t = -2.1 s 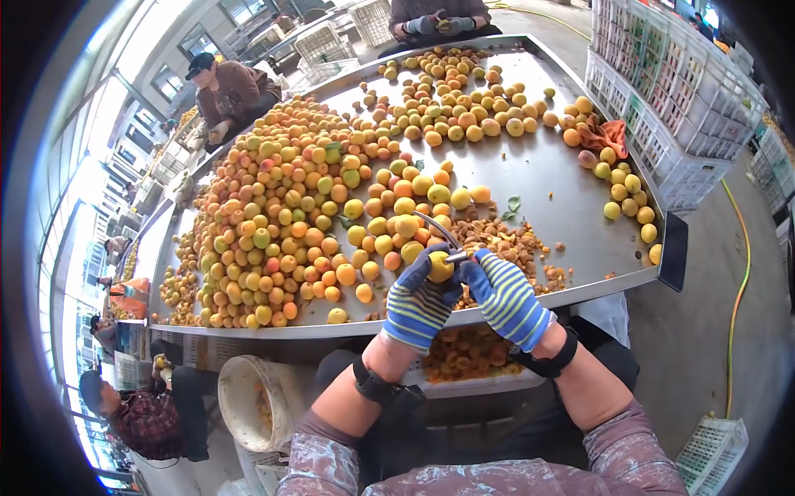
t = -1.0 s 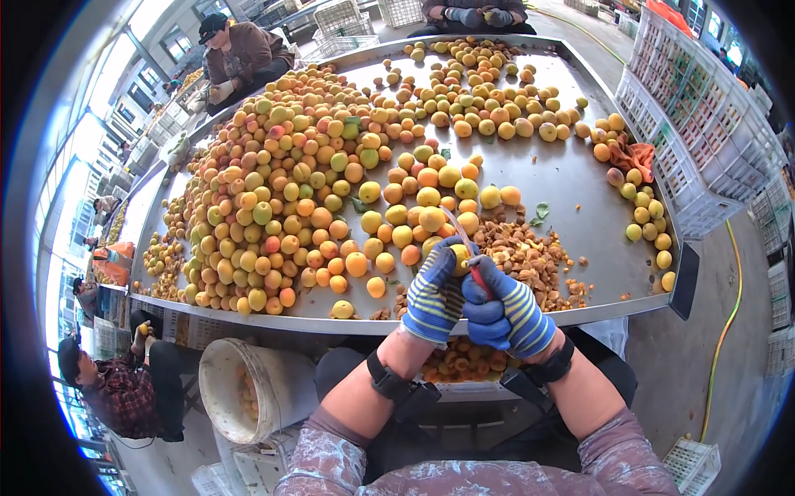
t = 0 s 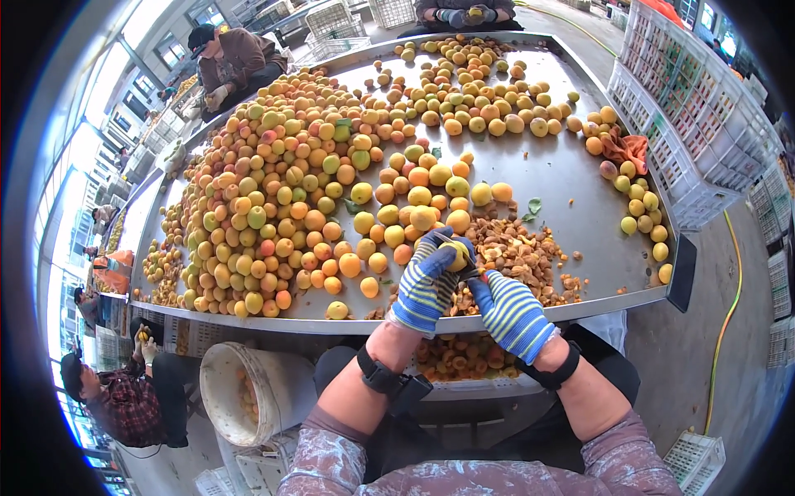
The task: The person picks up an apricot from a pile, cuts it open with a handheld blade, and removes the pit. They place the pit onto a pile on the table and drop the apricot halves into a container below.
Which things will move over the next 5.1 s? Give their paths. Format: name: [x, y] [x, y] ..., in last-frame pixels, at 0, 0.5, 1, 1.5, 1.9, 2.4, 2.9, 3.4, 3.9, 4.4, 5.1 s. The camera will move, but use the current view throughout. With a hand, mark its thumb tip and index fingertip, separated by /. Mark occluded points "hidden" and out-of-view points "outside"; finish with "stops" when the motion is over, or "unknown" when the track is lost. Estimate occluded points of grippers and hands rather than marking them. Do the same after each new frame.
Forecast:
curved knife with red handle: [472, 270] [475, 267] [474, 264] [485, 265] [484, 265] [481, 266] [480, 266] [479, 271] [563, 214] [562, 225] [564, 223]
yellow-green apricot: [453, 257] [454, 252] [456, 254] [464, 253] [467, 253] [463, 252] [458, 252] [452, 258] [491, 298] [509, 309] [510, 305]
left hand: [443, 246]/[453, 230] [448, 245]/[463, 229] [432, 242]/[469, 241] [462, 252]/[476, 240] [451, 238]/[480, 239] [448, 237]/[474, 240] [468, 250]/[470, 239] [447, 247]/[458, 232] [479, 259]/[503, 275] [499, 264]/[527, 273] [501, 261]/[517, 276]
right hand: [474, 283]/[483, 284] [475, 281]/[488, 279] [475, 281]/[485, 275] [484, 278]/[494, 276] [484, 280]/[496, 273] [481, 278]/[489, 270] [475, 281]/[475, 282] [478, 278]/[480, 288] [534, 214]/[527, 236] [535, 220]/[526, 244] [544, 215]/[547, 248]

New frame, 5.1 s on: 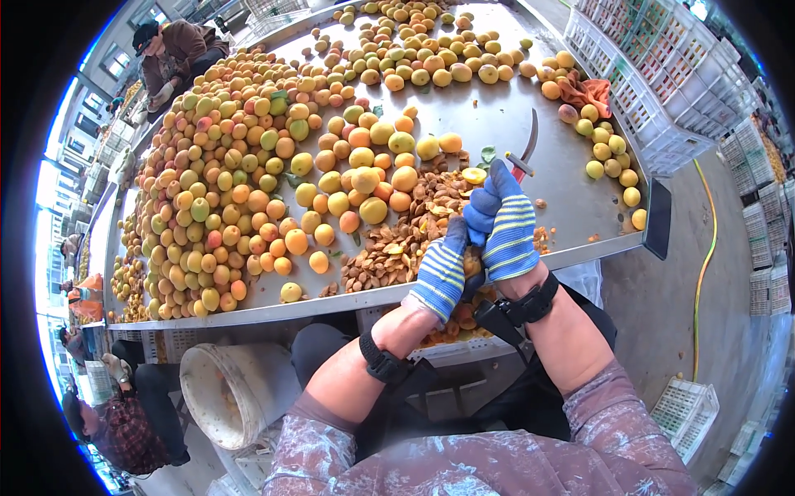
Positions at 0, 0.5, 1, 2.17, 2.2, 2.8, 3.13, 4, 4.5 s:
curved knife with red handle: [520, 167] [524, 169] [505, 172] [537, 201] [537, 202] [539, 188] [537, 183] [537, 183] [493, 180]
yellow-green apricot: [471, 263] [468, 261] [452, 257] [458, 257] [458, 256] [460, 257] [457, 254] [445, 238] [388, 214]
left hand: [456, 217]/[476, 231] [455, 213]/[477, 228] [450, 221]/[467, 222] [450, 225]/[467, 232] [448, 223]/[467, 232] [436, 213]/[466, 237] [426, 212]/[461, 233] [430, 201]/[445, 214] [411, 202]/[407, 199]
right hand: [497, 161]/[504, 197] [503, 161]/[510, 198] [469, 177]/[464, 193] [509, 174]/[498, 210] [505, 177]/[494, 210] [514, 163]/[503, 204] [526, 157]/[518, 202] [531, 152]/[528, 195] [485, 182]/[490, 172]

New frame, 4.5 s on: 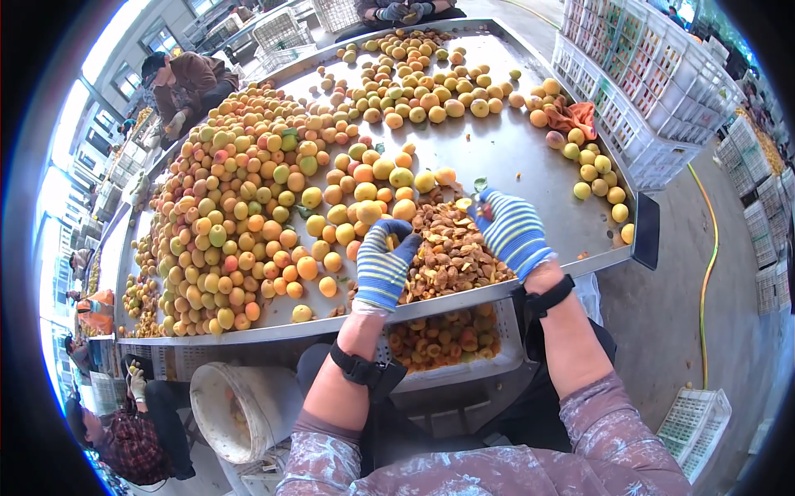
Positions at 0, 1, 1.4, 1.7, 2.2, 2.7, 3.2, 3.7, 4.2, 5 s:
curved knife with red handle: [484, 208] [490, 240] [483, 222] [459, 228] [477, 195] [450, 216] [425, 235] [432, 243] [431, 238] [433, 248]
yellow-green apricot: [391, 242] [439, 284] hidden hidden hidden hidden hidden hidden hidden hidden
red-orange apricot: [353, 250] [353, 250] [353, 250] [353, 250] [359, 248] [364, 245] [391, 245] [406, 251] [416, 246] [405, 234]
left hand: [412, 231]/[408, 228] [440, 264]/[453, 263] [459, 353]/[473, 332] [470, 309]/[480, 297] [377, 240]/[365, 237] [370, 244]/[361, 238] [381, 240]/[392, 222] [412, 255]/[414, 236] [422, 252]/[414, 229] [409, 240]/[401, 211]
right hand: [478, 210]/[482, 201] [455, 254]/[455, 250] [459, 233]/[469, 234] [436, 236]/[435, 249] [468, 209]/[456, 219] [447, 231]/[443, 235] [425, 251]/[427, 255] [431, 256]/[436, 253] [446, 235]/[443, 267] [432, 265]/[445, 263]

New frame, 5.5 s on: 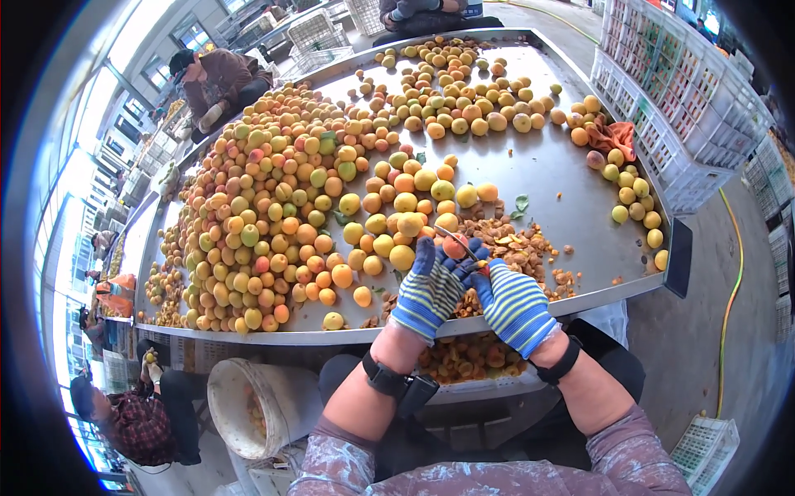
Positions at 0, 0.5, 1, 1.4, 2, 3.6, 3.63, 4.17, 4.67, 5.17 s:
curved knife with red handle: [478, 262] [473, 266] [475, 267] [477, 264] [469, 269] [484, 250] [487, 249] [492, 251] [492, 250] [531, 231]
red-orange apricot: [455, 247] [443, 248] [447, 252] [449, 252] [444, 255] [459, 267] [461, 268] [478, 275] [477, 287] [453, 266]
left hand: [427, 239]/[457, 233] [447, 247]/[442, 226] [457, 255]/[455, 242] [442, 245]/[460, 241] [434, 243]/[454, 240] [464, 263]/[461, 253] [465, 265]/[462, 253] [474, 269]/[466, 238] [461, 266]/[468, 252] [446, 258]/[455, 241]
right hand: [476, 278]/[488, 275] [472, 282]/[487, 282] [473, 283]/[487, 281] [476, 280]/[490, 277] [469, 285]/[484, 280] [463, 270]/[475, 263] [466, 267]/[474, 262] [481, 266]/[475, 264] [479, 268]/[473, 267] [516, 244]/[505, 249]

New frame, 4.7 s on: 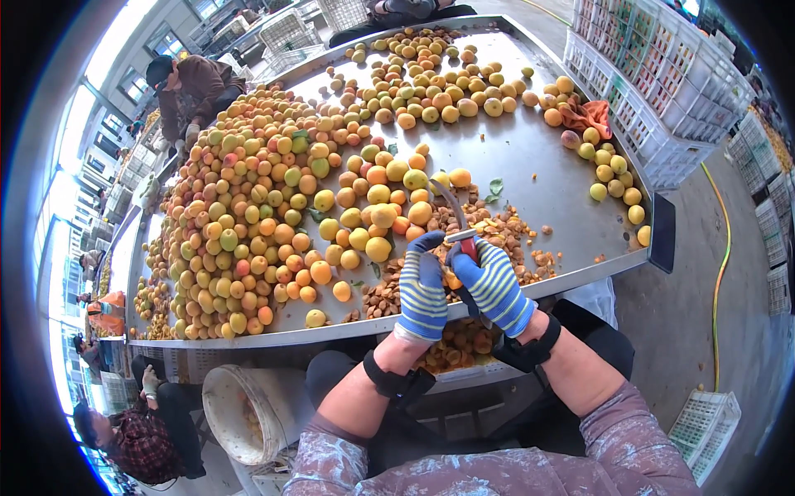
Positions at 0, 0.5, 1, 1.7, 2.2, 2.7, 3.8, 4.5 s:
curved knife with red handle: [465, 236] [503, 214] [479, 222] hidden hidden hidden [275, 295] [549, 212]
red-orange apricot: [448, 273] [427, 253] [416, 260] [434, 250] [431, 250] [426, 250] hidden [472, 289]
orange apricot half: hidden [477, 246] [455, 249] hidden hidden hidden hidden hidden
left hand: [434, 254]/[442, 240] [420, 247]/[428, 230] [410, 255]/[421, 235] [434, 262]/[438, 231] [430, 259]/[437, 236] [422, 258]/[429, 236] [381, 279]/[386, 243] [487, 290]/[481, 267]
right hand: [453, 255]/[448, 254] [488, 228]/[477, 234] [475, 229]/[450, 233] [686, 341]/[628, 461] [533, 391]/[537, 405] [644, 349]/[583, 451] [265, 316]/[273, 306] [521, 188]/[520, 231]

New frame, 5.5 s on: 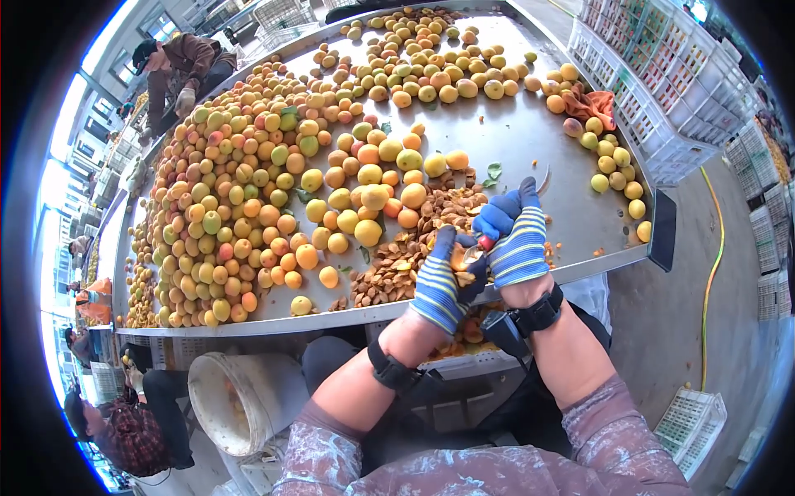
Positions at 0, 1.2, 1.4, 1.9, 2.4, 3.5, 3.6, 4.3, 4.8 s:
curved knife with red handle: [528, 205] [476, 209] [471, 221] [476, 219] [465, 216] [460, 221] [456, 222] [439, 237] [442, 245]
yellow apricot: [374, 197] [374, 197] [374, 197] [384, 195] [427, 222] [433, 229] [430, 228] [411, 216] [416, 223]
left hand: [456, 234]/[472, 241] [451, 308]/[463, 286] [380, 216]/[363, 172] [392, 199]/[373, 171] [412, 216]/[426, 199] [432, 234]/[434, 213] [428, 232]/[431, 210] [384, 207]/[413, 191] [404, 214]/[419, 201]
right hand: [530, 175]/[522, 214] [467, 215]/[477, 211] [465, 231]/[477, 221] [466, 223]/[483, 227] [458, 225]/[458, 232] [465, 220]/[453, 249] [467, 218]/[459, 252] [439, 247]/[443, 251] [439, 254]/[450, 255]

